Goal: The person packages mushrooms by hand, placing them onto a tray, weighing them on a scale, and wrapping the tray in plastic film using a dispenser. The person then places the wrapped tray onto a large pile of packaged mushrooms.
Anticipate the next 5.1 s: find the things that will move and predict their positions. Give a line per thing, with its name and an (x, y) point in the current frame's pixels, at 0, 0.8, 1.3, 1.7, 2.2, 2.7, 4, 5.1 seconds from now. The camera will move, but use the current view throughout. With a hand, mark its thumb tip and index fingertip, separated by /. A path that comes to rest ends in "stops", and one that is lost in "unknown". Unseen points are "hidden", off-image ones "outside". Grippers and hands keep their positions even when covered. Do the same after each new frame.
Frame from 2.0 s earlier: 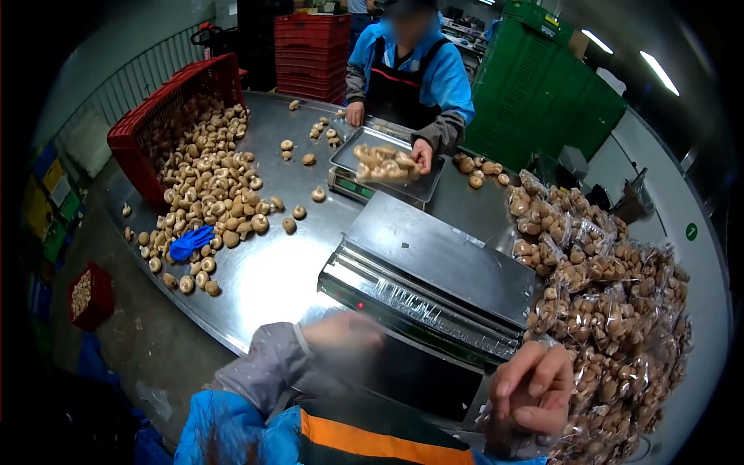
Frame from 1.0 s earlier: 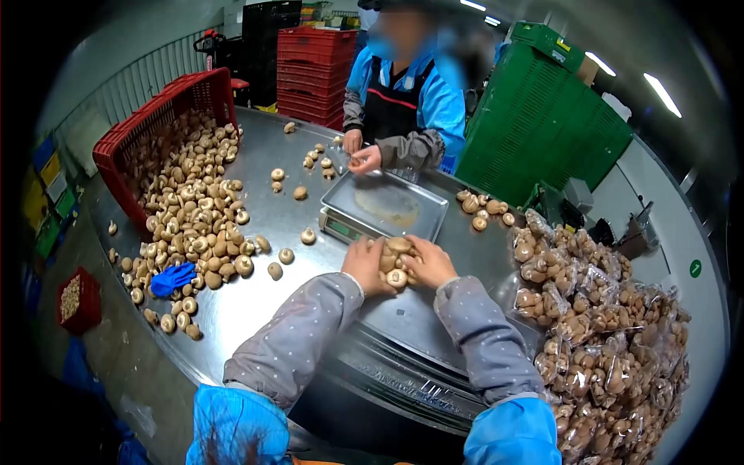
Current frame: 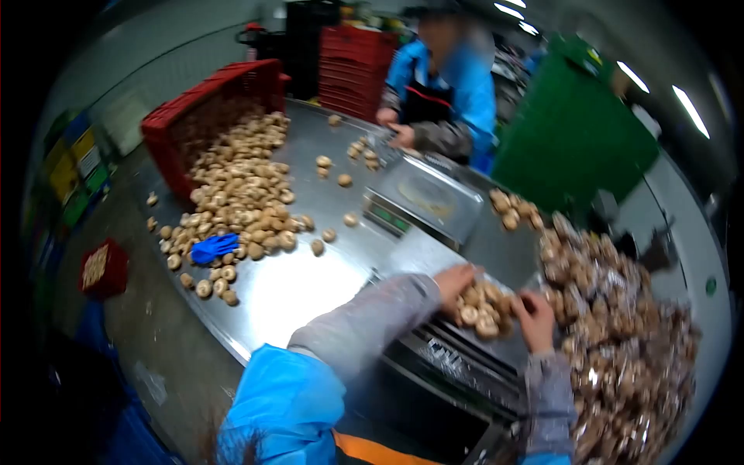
clear tray of brown mushrooms: (485, 308) (489, 308) (480, 303) (480, 306) (492, 315) (494, 316) (491, 334) (418, 422)
clear plastic wrapping film: (451, 360) (451, 360) (451, 360) (451, 360) (451, 360) (460, 362) (482, 329) (454, 362)
left hand: (457, 320)/(481, 268) (479, 318)/(488, 279) (472, 282)/(472, 277) (460, 286)/(477, 276) (485, 311)/(485, 286) (397, 304)/(410, 304) (476, 293)/(454, 313) (372, 369)/(368, 371)
right hand: (511, 304)/(516, 296) (488, 313)/(493, 299) (474, 317)/(483, 289) (473, 317)/(484, 292) (495, 335)/(508, 307) (536, 397)/(534, 388) (521, 315)/(507, 339) (476, 426)/(475, 434)

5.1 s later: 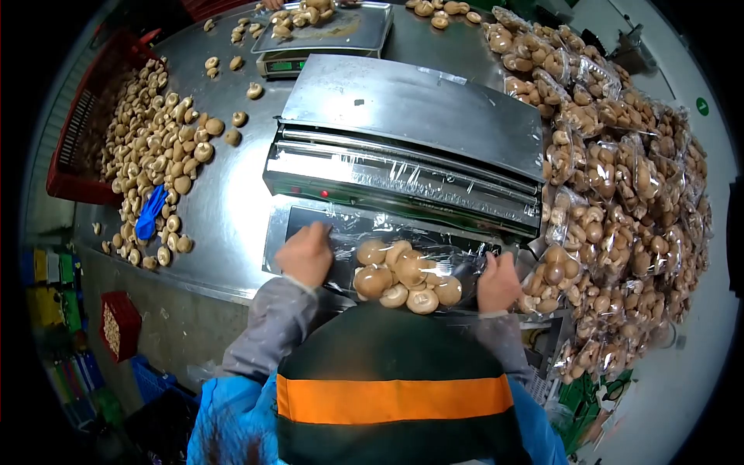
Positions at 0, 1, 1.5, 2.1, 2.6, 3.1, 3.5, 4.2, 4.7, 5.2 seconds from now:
clear tray of brown mushrooms: (406, 277) (502, 308) (683, 299) (666, 249) hidden hidden hidden hidden hidden hidden
clear tray of brown mushrooms: (302, 16) (302, 16) (302, 16) (331, 49) (414, 94) (428, 110) (425, 107) (433, 109) (444, 114) (441, 110)
left hand: (328, 231)/(325, 235) (464, 322)/(474, 315) (451, 287)/(457, 287) (358, 50)/(303, 11) (414, 93)/(407, 57) (395, 75)/(374, 49) (369, 95)/(363, 74) (412, 117)/(432, 56) (425, 130)/(429, 68) (375, 108)/(369, 55)
right hand: (486, 256)/(489, 267) (513, 325)/(525, 284) (690, 316)/(688, 320) (689, 256)/(696, 263) (558, 97)/(565, 82) (441, 85)/(437, 78) (442, 85)/(439, 76) (442, 80)/(441, 69) (444, 93)/(442, 81) (527, 157)/(526, 123)

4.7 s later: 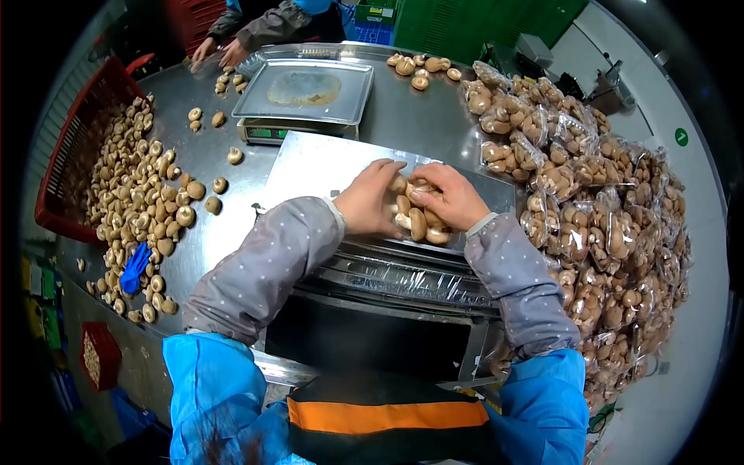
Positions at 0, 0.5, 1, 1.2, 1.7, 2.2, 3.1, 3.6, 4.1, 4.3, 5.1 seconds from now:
clear tray of brown mushrooms: (417, 209) (415, 208) (415, 208) (415, 208) (415, 208) (414, 234) (383, 357) (380, 363) (386, 407) (376, 395) (418, 366)
clear plastic wrapping film: (398, 280) (398, 280) (404, 275) (407, 273) (417, 165) (409, 223) (388, 264) stops
left hand: (398, 230)/(404, 164) (350, 214)/(345, 152) (298, 254)/(326, 248) (328, 263)/(350, 254) (351, 129)/(359, 129) (380, 186)/(360, 214) (316, 314)/(318, 330) (350, 325)/(349, 323) (414, 404)/(433, 385) (397, 384)/(411, 370) (372, 362)/(396, 353)
right hand: (417, 195)/(417, 180) (495, 256)/(497, 222) (516, 299)/(501, 292) (493, 296)/(485, 288) (503, 156)/(504, 147) (459, 194)/(456, 227) (467, 351)/(460, 361) (420, 350)/(418, 350) (397, 373)/(399, 371) (430, 432)/(414, 387) (439, 353)/(438, 333)

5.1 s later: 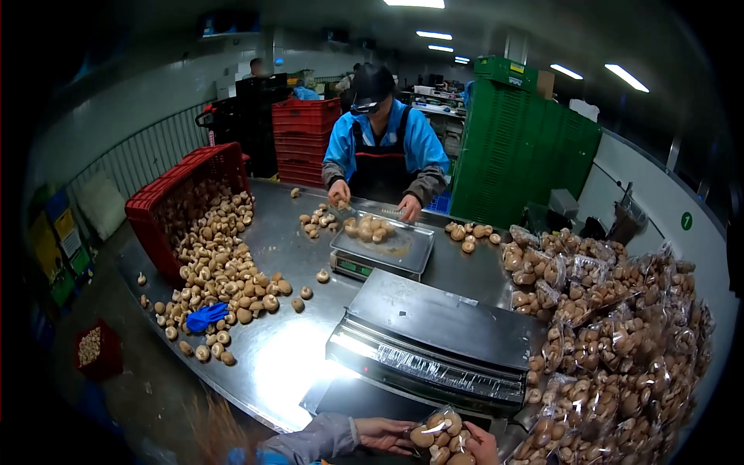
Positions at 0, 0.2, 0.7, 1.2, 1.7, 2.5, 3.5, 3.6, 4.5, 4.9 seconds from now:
clear tray of brown mushrooms: (443, 439) (443, 438) (450, 445) (563, 453) (578, 451) hidden hidden hidden hidden hidden
clear tray of brown mushrooms: (369, 228) (369, 228) (369, 228) (369, 228) (369, 228) (398, 278) (457, 329) (450, 328) (456, 330) (458, 327)
left hand: (407, 427)/(426, 429) (407, 426)/(426, 429) (407, 432)/(423, 423) (411, 428)/(427, 422) (412, 425)/(428, 422) (398, 277)/(374, 254) (448, 320)/(451, 296) (443, 324)/(447, 300) (451, 315)/(459, 296) (453, 329)/(462, 303)
right hand: (462, 437)/(463, 424) (463, 435)/(462, 424) (461, 438)/(462, 422) (576, 463)/(584, 450) (575, 462)/(588, 464) (459, 330)/(465, 311) (462, 310)/(470, 289) (455, 314)/(462, 294) (459, 325)/(467, 302) (460, 324)/(469, 302)

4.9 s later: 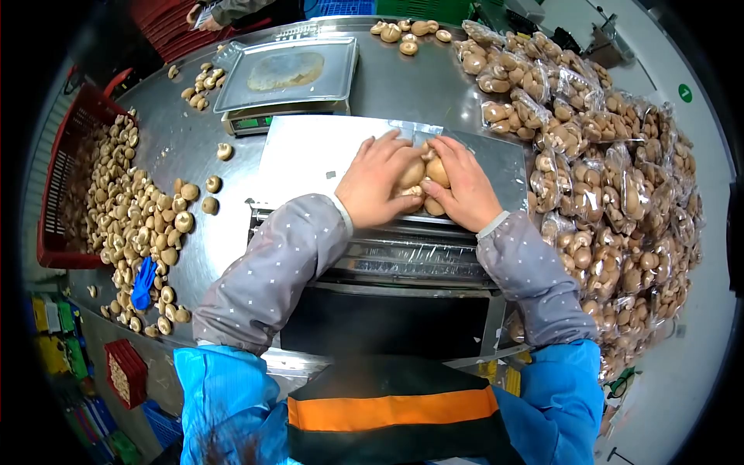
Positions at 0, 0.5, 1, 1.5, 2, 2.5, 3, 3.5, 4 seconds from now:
clear tray of brown mushrooms: (423, 178) (422, 182) (430, 188) (430, 188) (422, 182) (419, 281) (403, 340) (396, 350) (399, 377)
clear plastic wrapping film: (398, 253) (398, 253) (407, 255) (415, 249) (420, 169) (416, 264) (399, 248) stops
left hand: (417, 197)/(424, 150) (413, 205)/(420, 155) (294, 245)/(309, 238) (288, 251)/(298, 255) (374, 136)/(378, 131) (376, 231)/(390, 264) (342, 330)/(332, 333) (314, 337)/(309, 343) (401, 396)/(409, 368)
right hand: (428, 182)/(436, 144) (433, 186)/(447, 145) (537, 266)/(525, 253) (562, 269)/(554, 268) (464, 153)/(472, 154) (461, 242)/(466, 276) (448, 331)/(458, 337) (474, 333)/(475, 342) (392, 349)/(392, 348)

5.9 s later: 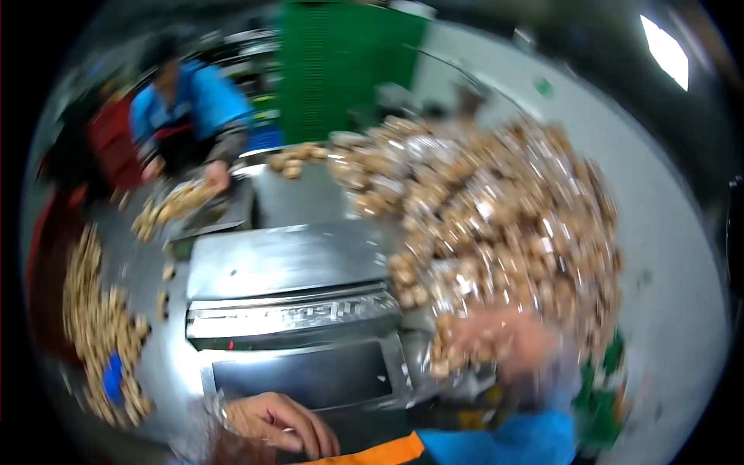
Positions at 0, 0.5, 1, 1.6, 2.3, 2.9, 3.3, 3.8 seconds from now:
clear tray of brown mushrooms: (186, 200) (186, 200) (186, 200) (186, 200) (186, 200) (267, 250) (291, 265) (290, 268)

